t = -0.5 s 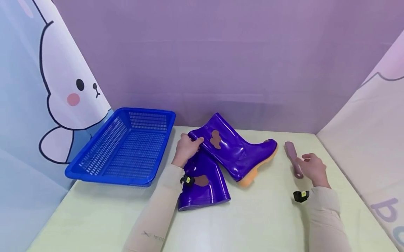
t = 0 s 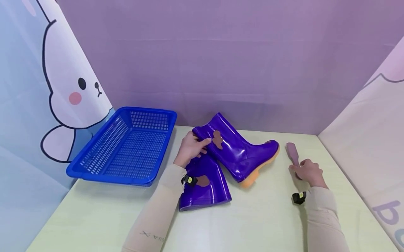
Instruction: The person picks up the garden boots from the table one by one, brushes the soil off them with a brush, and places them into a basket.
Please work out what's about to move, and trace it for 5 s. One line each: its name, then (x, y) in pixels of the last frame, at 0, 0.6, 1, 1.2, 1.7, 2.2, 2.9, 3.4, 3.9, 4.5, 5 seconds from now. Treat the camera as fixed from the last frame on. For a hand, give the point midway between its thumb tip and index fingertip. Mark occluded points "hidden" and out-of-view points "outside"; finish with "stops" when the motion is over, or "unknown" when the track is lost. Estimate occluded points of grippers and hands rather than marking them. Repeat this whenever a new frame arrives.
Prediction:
purple rubber boot: (234, 150) (240, 149) (248, 147) (251, 145) (250, 142) (249, 138) stops
pink cleaning brush: (294, 158) (295, 159) (299, 158) (301, 154) (301, 149) (294, 143) (276, 147) (280, 151) (283, 152) (291, 149) (282, 151)
large brown mud patch: (217, 139) (224, 136) (238, 132) (244, 130) (245, 126) stops
small brown mud patch: hidden (271, 145) (276, 152) (278, 158) (276, 155) (273, 148) hidden hidden hidden (274, 148) (275, 149)
left hand: (205, 138) (214, 130) (224, 124) (228, 120) (227, 116) (228, 121) (229, 127) stops
right hand: (297, 165) (302, 169) (300, 171) (300, 166) (300, 160) (294, 154) (282, 157) (287, 160) (288, 161) (296, 159) (289, 160)

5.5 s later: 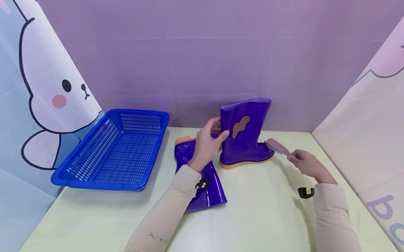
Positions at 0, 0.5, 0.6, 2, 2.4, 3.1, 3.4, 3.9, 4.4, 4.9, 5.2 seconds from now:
pink cleaning brush: (282, 149) (287, 147) (283, 144) (289, 148) (276, 145) (281, 147) (285, 148) (289, 149) (291, 146) (283, 148) (281, 149)
small brown mud patch: (270, 148) (269, 147) (269, 147) (270, 146) (270, 146) (272, 146) (272, 146) (274, 147) (277, 156) stops
right hand: (288, 159) (291, 156) (289, 155) (293, 157) (284, 155) (287, 156) (291, 157) (295, 159) (296, 156) (290, 156) (288, 158)

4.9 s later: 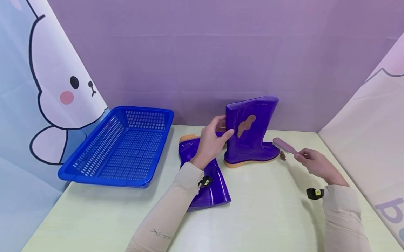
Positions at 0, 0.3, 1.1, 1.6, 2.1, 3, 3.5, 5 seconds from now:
purple rubber boot: (249, 135) (249, 135) (249, 138) (248, 138) (244, 136) stops
pink cleaning brush: (288, 148) (286, 149) (284, 147) (280, 147) (283, 146) (283, 142) (277, 135) (243, 133)
large brown mud patch: (246, 125) (246, 125) (245, 129) (244, 128) (236, 124) (231, 128) (232, 127) (233, 121)
left hand: (229, 123) (230, 123) (232, 131) (234, 131) (227, 128) (219, 121) (221, 121) (223, 122)
right hand: (295, 157) (293, 158) (288, 158) (284, 158) (288, 156) (288, 153) (282, 148) (252, 147)

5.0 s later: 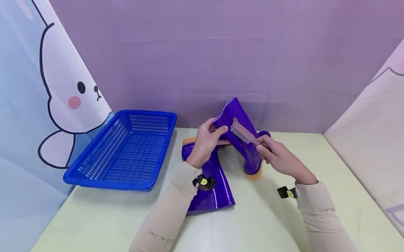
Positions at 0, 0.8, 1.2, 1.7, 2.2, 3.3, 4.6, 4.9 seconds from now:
pink cleaning brush: (247, 134) (251, 136) (259, 135) (250, 135) (256, 135) (252, 136) (252, 136) (256, 135)
right hand: (256, 149) (260, 151) (267, 149) (258, 151) (265, 149) (260, 150) (261, 149) (264, 148)

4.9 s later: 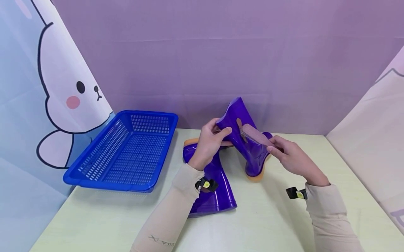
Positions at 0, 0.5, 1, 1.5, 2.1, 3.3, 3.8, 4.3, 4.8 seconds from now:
pink cleaning brush: (258, 137) (262, 136) (254, 136) (262, 135) (263, 132) (265, 134) (264, 132) (261, 136) (266, 134)

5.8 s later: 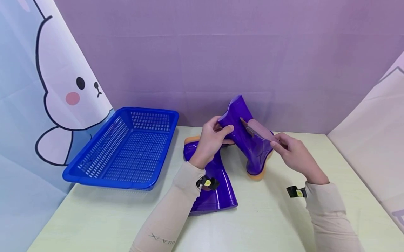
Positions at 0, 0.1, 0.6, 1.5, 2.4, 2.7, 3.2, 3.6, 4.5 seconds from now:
pink cleaning brush: (264, 132) (267, 131) (274, 129) (272, 131) (287, 132) (278, 138) (291, 140) (295, 136) (295, 134)
large brown mud patch: (246, 126) (249, 126) (255, 125) (258, 123) (267, 137) (266, 137) (272, 138) (286, 149) (286, 149)
right hand: (271, 143) (273, 142) (279, 140) (279, 142) (292, 142) (285, 148) (297, 148) (301, 146) (301, 143)

